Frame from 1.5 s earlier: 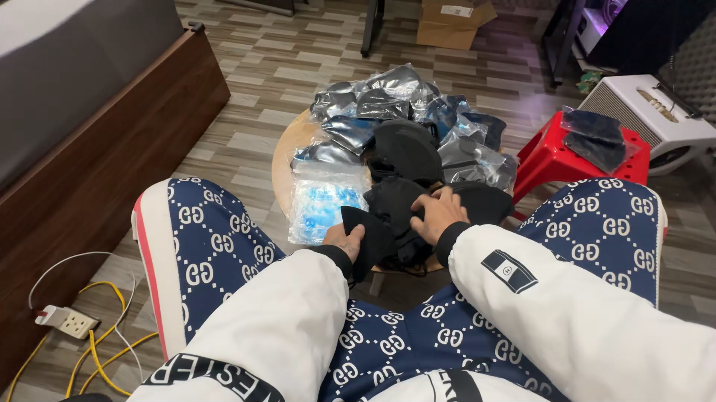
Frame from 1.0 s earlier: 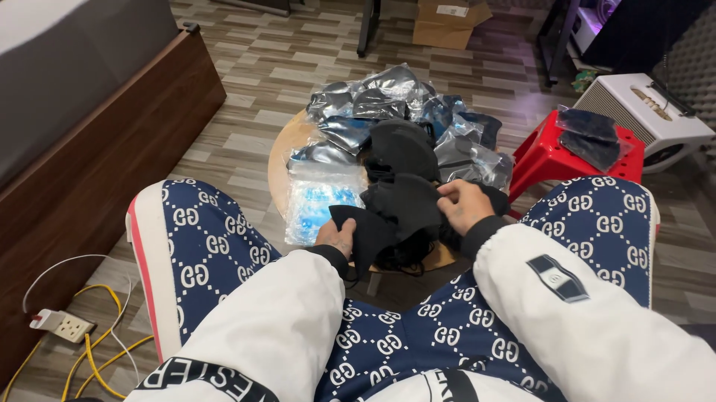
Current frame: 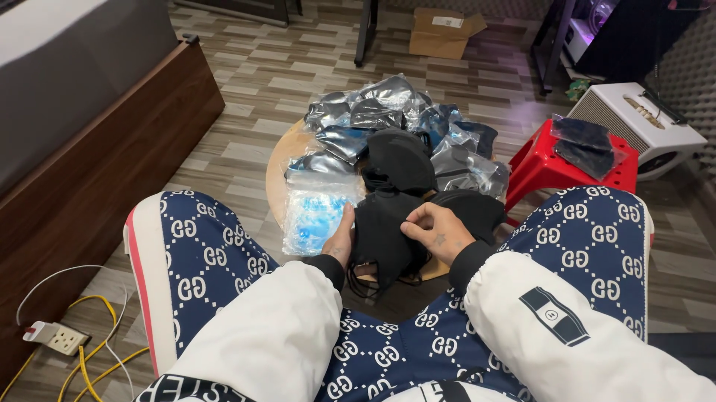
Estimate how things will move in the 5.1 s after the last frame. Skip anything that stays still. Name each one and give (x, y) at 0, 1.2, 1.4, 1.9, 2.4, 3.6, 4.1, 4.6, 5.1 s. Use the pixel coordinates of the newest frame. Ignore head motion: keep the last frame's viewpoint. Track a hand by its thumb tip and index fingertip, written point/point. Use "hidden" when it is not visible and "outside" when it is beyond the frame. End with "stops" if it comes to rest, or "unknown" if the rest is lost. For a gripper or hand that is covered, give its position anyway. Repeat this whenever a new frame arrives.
stack of black face masks: (378, 241) (386, 239) (367, 239) (356, 237) (359, 237) (370, 235) (384, 238) (388, 237) (387, 234)
black face mask: hidden hidden (391, 208) (391, 208) (394, 211) (395, 230) (393, 233) (391, 235) hidden
left hand: (367, 190)/(368, 229) (385, 211)/(379, 222) (362, 225)/(345, 234) (349, 222)/(336, 233) (346, 225)/(336, 234) (375, 210)/(365, 225) (372, 206)/(375, 228) (385, 208)/(375, 222) (355, 190)/(376, 188)
right hand: (403, 227)/(408, 224) (400, 220)/(394, 223) (407, 230)/(402, 227) (404, 229)/(404, 208) (411, 219)/(428, 199) (423, 219)/(423, 213) (410, 220)/(413, 217) (407, 222)/(405, 226) (401, 214)/(399, 224)

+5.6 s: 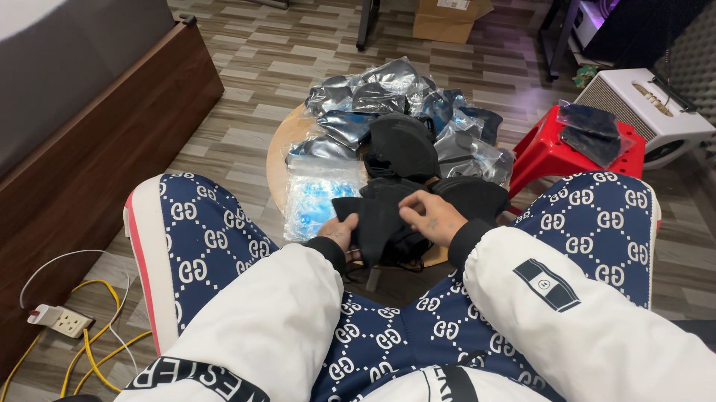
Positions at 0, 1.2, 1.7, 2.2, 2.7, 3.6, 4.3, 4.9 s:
stack of black face masks: (369, 223) (364, 225) (362, 225) (349, 215) (375, 226) (391, 225) (389, 233) (363, 229)
black face mask: (389, 191) (389, 191) (395, 197) (445, 192) (393, 225) (391, 224) hidden hidden
left hand: (359, 214)/(351, 219) (351, 214)/(340, 219) (351, 215)/(337, 220) (337, 208)/(328, 213) (380, 206)/(377, 214) (351, 181)/(367, 176) (388, 205)/(378, 219) (349, 216)/(336, 223)
right hand: (400, 210)/(401, 206) (403, 229)/(420, 209) (416, 204)/(423, 187) (460, 172)/(458, 165) (405, 206)/(409, 202) (409, 203)/(404, 209) (399, 205)/(395, 215) (410, 230)/(424, 199)

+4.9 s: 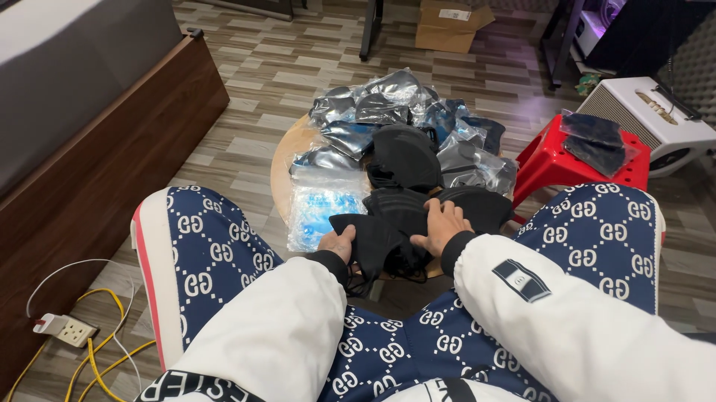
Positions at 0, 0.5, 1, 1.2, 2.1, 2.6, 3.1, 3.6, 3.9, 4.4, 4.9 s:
stack of black face masks: (367, 238) (367, 238) (348, 224) (351, 218) (391, 233) (391, 231) (372, 232) (364, 233) (365, 234) (361, 231) (373, 233)
black face mask: (399, 208) (404, 209) (413, 217) (398, 240) (394, 232) hidden hidden hidden hidden hidden hidden
black face mask: hidden hidden hidden hidden hidden hidden (399, 204) (399, 204) (404, 209) (426, 202) (389, 232)
left hand: (353, 225)/(340, 232) (356, 224)/(342, 231) (332, 214)/(326, 219) (347, 210)/(338, 218) (370, 204)/(366, 223) (358, 190)/(378, 184) (360, 218)/(352, 228) (350, 220)/(338, 231) (350, 218)/(338, 230) (348, 218)/(336, 229) (363, 207)/(355, 213)
right hand: (414, 239)/(428, 209) (431, 215)/(443, 196) (440, 189)/(434, 186) (419, 208)/(410, 206) (414, 214)/(422, 207) (406, 214)/(403, 223) (404, 221)/(405, 224) (421, 230)/(436, 205) (430, 217)/(441, 203) (456, 180)/(452, 174) (412, 218)/(411, 210)

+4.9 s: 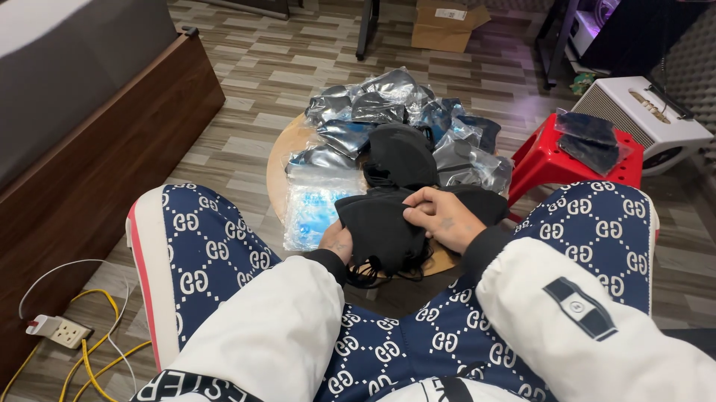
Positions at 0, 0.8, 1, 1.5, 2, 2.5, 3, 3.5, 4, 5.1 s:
stack of black face masks: (369, 230) (383, 233) (386, 233) (389, 230) (373, 231) (359, 231) (359, 230) (354, 220) (376, 231) (388, 231)
black face mask: hidden hidden hidden hidden (395, 202) (395, 202) (398, 209) (420, 223) (381, 227) (388, 229)
left hand: (359, 205)/(351, 211) (372, 199)/(363, 218) (375, 198)/(365, 216) (357, 189)/(372, 188) (359, 222)/(349, 225) (342, 224)/(328, 229) (347, 222)/(327, 230) (350, 208)/(337, 215) (375, 217)/(370, 212) (349, 190)/(369, 187)
right hand: (408, 215)/(407, 207) (401, 217)/(407, 207) (399, 211)/(399, 216) (396, 207)/(394, 223) (403, 216)/(406, 217) (414, 237)/(415, 228) (424, 210)/(424, 203) (444, 207)/(438, 198) (406, 211)/(409, 210) (406, 210)/(404, 221)

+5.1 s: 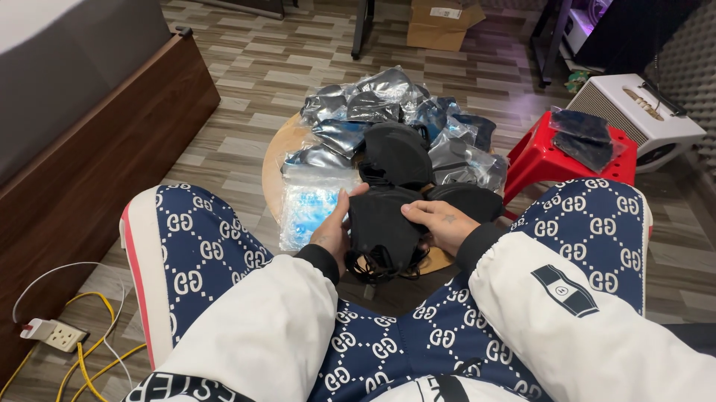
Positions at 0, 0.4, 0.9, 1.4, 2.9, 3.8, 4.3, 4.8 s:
stack of black face masks: (383, 229) (381, 232) (363, 230) (352, 226) (350, 221) (380, 231) stops
black face mask: hidden hidden (389, 202) (389, 202) (430, 202) (385, 227) (385, 229) hidden
left hand: (344, 188)/(364, 185) (345, 187)/(368, 189) (347, 219)/(338, 225) (342, 212)/(330, 221) (337, 211)/(327, 217) (363, 187)/(360, 218) (378, 186)/(364, 206) (348, 188)/(370, 185)
right hand: (401, 208)/(399, 219) (393, 207)/(390, 223) (401, 212)/(402, 216) (410, 232)/(407, 225) (455, 180)/(452, 171) (408, 212)/(414, 208) (403, 205)/(402, 211) (392, 203)/(388, 218)

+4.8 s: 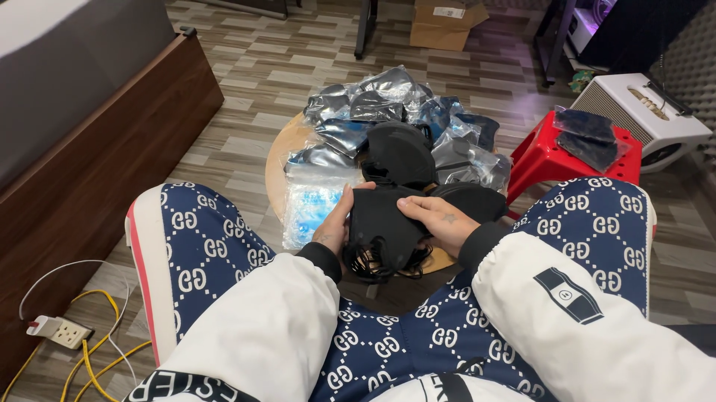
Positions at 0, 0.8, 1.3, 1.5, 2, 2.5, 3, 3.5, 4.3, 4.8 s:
stack of black face masks: (383, 226) (415, 200) (385, 227) (383, 226) (366, 222) (360, 223) (352, 218) (374, 228) (384, 227) (385, 223)
black face mask: hidden hidden hidden hidden (397, 202) (395, 203) (425, 203) (378, 224) (386, 225) hidden
left hand: (352, 185)/(374, 182) (388, 236)/(379, 230) (389, 209)/(379, 211) (387, 206)/(379, 208) (357, 214)/(349, 216) (347, 212)/(338, 215) (341, 209)/(334, 212) (376, 213)/(372, 210) (378, 198)/(367, 213) (351, 183)/(366, 176)
right hand: (395, 200)/(392, 216) (435, 172)/(433, 179) (396, 195)/(393, 202) (394, 194)/(391, 201) (407, 222)/(408, 218) (414, 217)/(413, 214) (448, 189)/(444, 179) (403, 211)/(399, 204) (407, 205)/(414, 198) (403, 202)/(400, 213)

